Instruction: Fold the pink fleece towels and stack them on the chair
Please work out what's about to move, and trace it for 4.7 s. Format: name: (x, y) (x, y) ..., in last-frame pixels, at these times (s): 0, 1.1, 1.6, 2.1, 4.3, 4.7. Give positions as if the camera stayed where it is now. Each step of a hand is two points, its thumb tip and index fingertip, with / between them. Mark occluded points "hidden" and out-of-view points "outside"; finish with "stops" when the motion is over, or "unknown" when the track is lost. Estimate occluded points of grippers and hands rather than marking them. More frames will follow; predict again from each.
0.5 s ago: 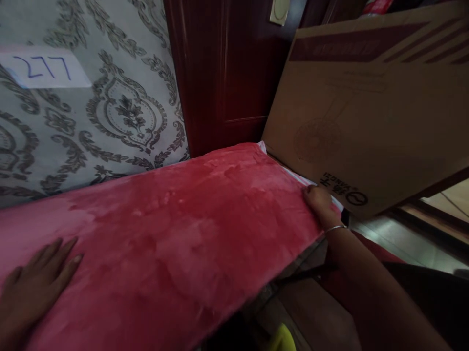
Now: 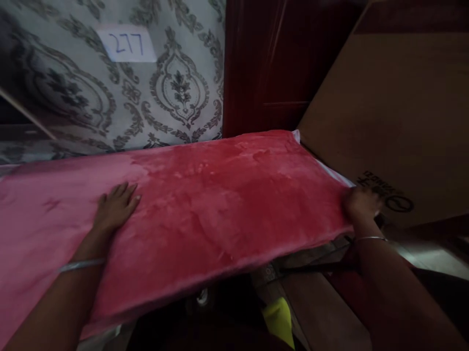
left hand: (138, 193)/(136, 184) (88, 268)/(88, 245) (53, 297)/(45, 274) (98, 259)/(94, 236) unknown

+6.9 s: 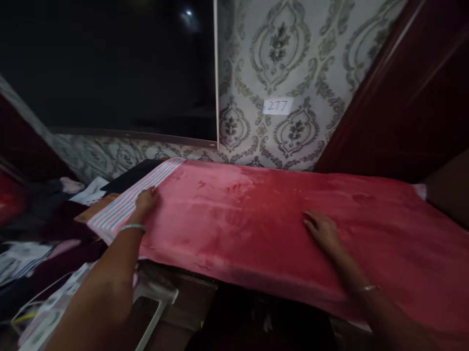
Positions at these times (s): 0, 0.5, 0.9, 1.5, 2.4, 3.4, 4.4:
pink fleece towel: (271, 226) (271, 226) (268, 222) (270, 222) (270, 225) (298, 239) (350, 222)
right hand: (305, 219)/(302, 213) (288, 215)/(285, 212) (291, 212)/(287, 214) (297, 210)/(293, 211) (295, 210)/(293, 212) (330, 209)/(328, 209) (427, 129)/(417, 128)

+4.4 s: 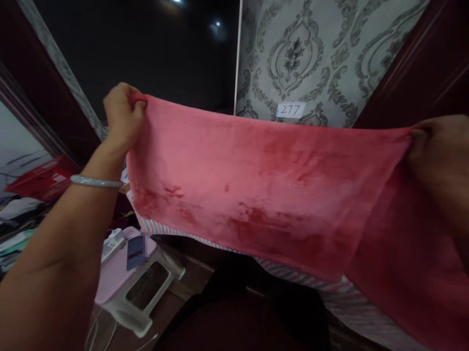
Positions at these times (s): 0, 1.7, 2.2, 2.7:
pink fleece towel: (322, 195) (272, 199) (269, 194) (253, 183)
left hand: (141, 105)/(137, 98) (186, 183)/(183, 186) (183, 174)/(179, 176) (154, 164)/(149, 159)

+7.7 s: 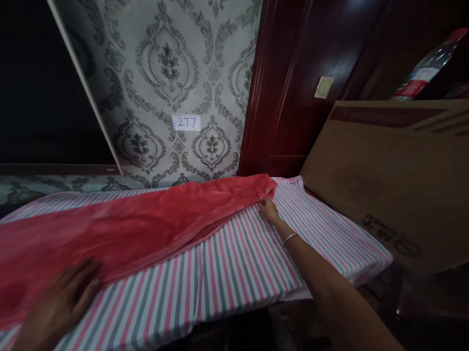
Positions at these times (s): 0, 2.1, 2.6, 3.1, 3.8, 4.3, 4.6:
pink fleece towel: (110, 234) (128, 219) (147, 254) (154, 253) (173, 243) (173, 239) (172, 239)
right hand: (260, 204)/(257, 200) (277, 184)/(277, 184) (327, 253)/(329, 252) (334, 249)/(336, 253) (343, 232)/(349, 241) (345, 244)/(351, 249) (345, 228)/(348, 233)

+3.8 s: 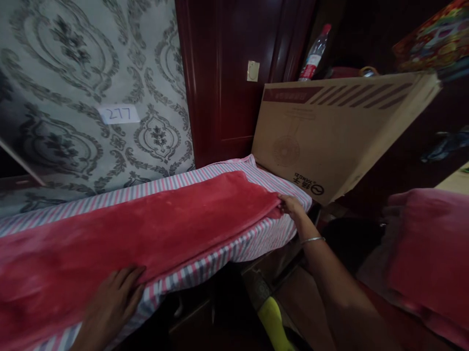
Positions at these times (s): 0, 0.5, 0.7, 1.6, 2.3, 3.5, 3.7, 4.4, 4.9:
pink fleece towel: (128, 244) (128, 240) (127, 240) (131, 239) (134, 239) (141, 234) (141, 235) (129, 240) (127, 243)
left hand: (141, 285)/(143, 271) (141, 283)/(143, 270) (140, 284)/(142, 270) (141, 283)/(143, 269) (139, 283)/(143, 269) (138, 284)/(143, 271) (136, 285)/(142, 271) (143, 285)/(144, 271) (148, 277)/(150, 269)
right hand: (276, 193)/(280, 198) (279, 201)/(282, 203) (277, 189)/(279, 192) (280, 203)/(280, 202) (272, 191)/(270, 182) (282, 196)/(280, 195) (279, 202)/(278, 201) (281, 196)/(281, 196) (281, 204)/(281, 205)

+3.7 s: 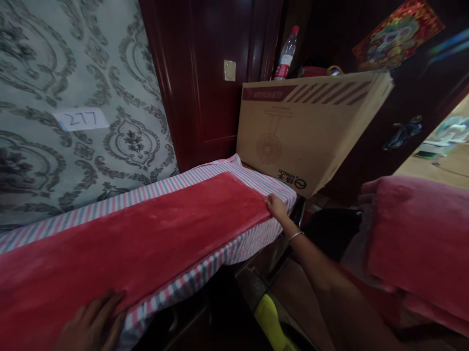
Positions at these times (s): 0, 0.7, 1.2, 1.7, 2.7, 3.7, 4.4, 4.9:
pink fleece towel: (121, 253) (107, 261) (104, 265) (119, 258) hidden (129, 275) (145, 239) (148, 236)
left hand: (116, 313)/(124, 296) (125, 312)/(126, 295) (129, 303)/(133, 292) (213, 235)/(224, 229) (217, 247)/(227, 227) (189, 221)/(195, 211) (132, 191)/(130, 196) (140, 199)/(139, 204)

